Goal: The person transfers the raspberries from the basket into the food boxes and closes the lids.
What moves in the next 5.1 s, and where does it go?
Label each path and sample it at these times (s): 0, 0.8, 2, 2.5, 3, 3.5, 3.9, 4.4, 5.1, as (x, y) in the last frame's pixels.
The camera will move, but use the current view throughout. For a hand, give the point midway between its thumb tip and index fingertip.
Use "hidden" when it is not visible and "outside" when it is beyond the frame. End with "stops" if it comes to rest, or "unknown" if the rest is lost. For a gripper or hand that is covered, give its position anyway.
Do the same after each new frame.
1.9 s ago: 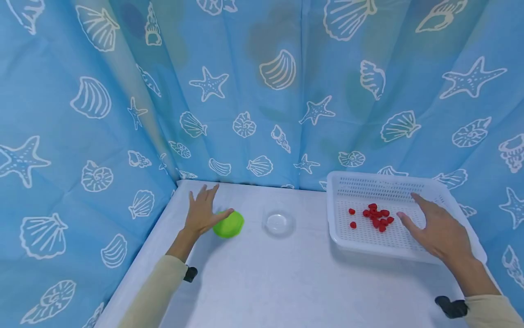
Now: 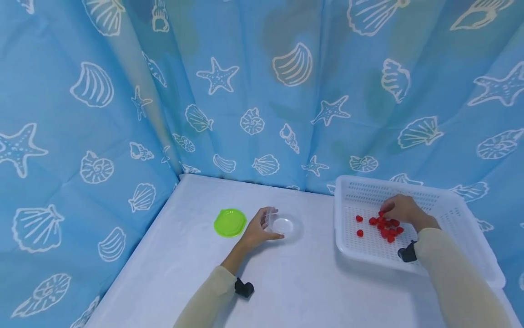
red raspberry: (382, 214) (380, 212) (316, 195) (284, 211) (278, 224) (278, 226) stops
right hand: (378, 214) (376, 209) (317, 192) (287, 205) (280, 220) (280, 226) (280, 226) (305, 193) (390, 212)

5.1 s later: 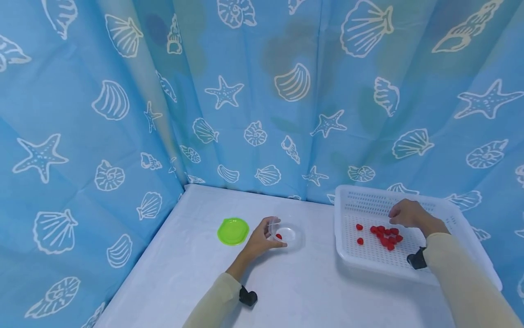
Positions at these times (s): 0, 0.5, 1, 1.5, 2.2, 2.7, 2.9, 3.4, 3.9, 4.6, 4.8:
red raspberry: (394, 231) (394, 231) (388, 232) (383, 215) (330, 200) (294, 212) (285, 218) (281, 228) (278, 231) (283, 232) (283, 232)
right hand: (388, 220) (389, 228) (387, 230) (378, 214) (330, 197) (296, 205) (288, 210) (282, 220) (283, 224) (317, 194) (346, 193)

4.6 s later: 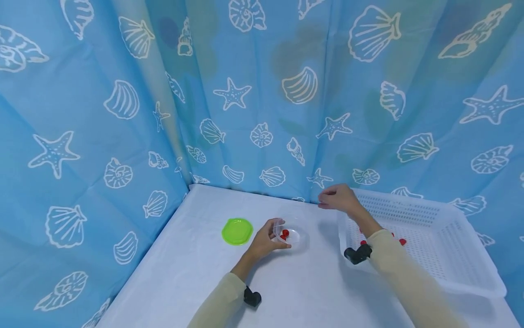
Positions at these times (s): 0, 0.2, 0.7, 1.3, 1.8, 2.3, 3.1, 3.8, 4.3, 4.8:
red raspberry: (385, 232) (385, 232) (385, 232) (385, 232) (381, 231) (362, 215) (325, 200) (294, 223) (291, 230) (288, 238)
right hand: (321, 196) (350, 195) (378, 222) (379, 229) (377, 228) (360, 211) (326, 199) (296, 220) (293, 228) (290, 231)

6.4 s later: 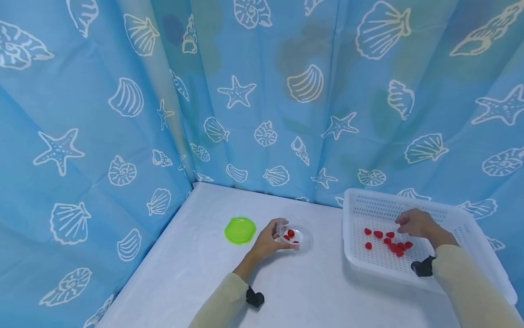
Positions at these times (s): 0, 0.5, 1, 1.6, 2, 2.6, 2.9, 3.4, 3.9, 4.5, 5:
red raspberry: (391, 235) (391, 235) (389, 235) (385, 218) (366, 207) (321, 204) (305, 215) (294, 227) (291, 235) (292, 240) (292, 240)
right hand: (393, 226) (382, 229) (384, 232) (380, 215) (362, 201) (320, 198) (304, 209) (295, 222) (293, 228) (296, 222) (344, 204)

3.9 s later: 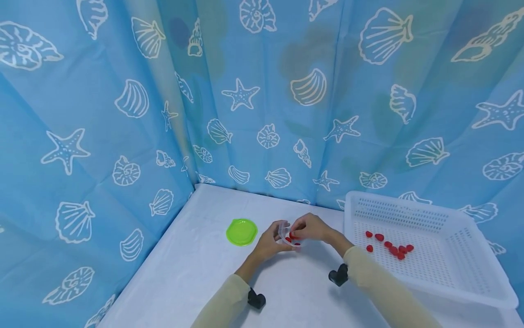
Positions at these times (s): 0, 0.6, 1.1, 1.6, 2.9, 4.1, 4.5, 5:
red raspberry: (380, 237) (380, 237) (380, 237) (380, 237) (379, 235) (332, 204) (310, 214) (299, 226)
right hand: (294, 230) (297, 224) (346, 206) (374, 227) (376, 233) (331, 201) (310, 210) (299, 222)

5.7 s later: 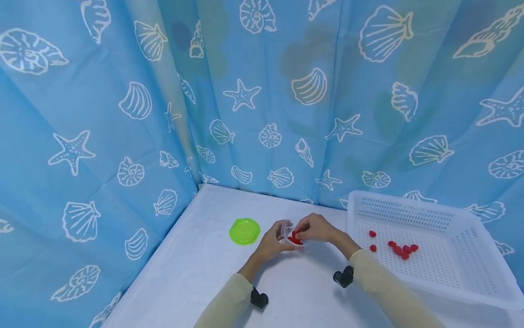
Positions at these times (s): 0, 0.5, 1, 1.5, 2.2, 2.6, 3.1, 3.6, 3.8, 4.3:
red raspberry: (414, 247) (414, 247) (414, 247) (414, 247) (414, 247) (414, 247) (412, 247) (405, 234) (393, 218) (372, 205)
right hand: (298, 232) (298, 231) (318, 210) (363, 201) (401, 236) (406, 243) (406, 244) (400, 231) (391, 219) (370, 204)

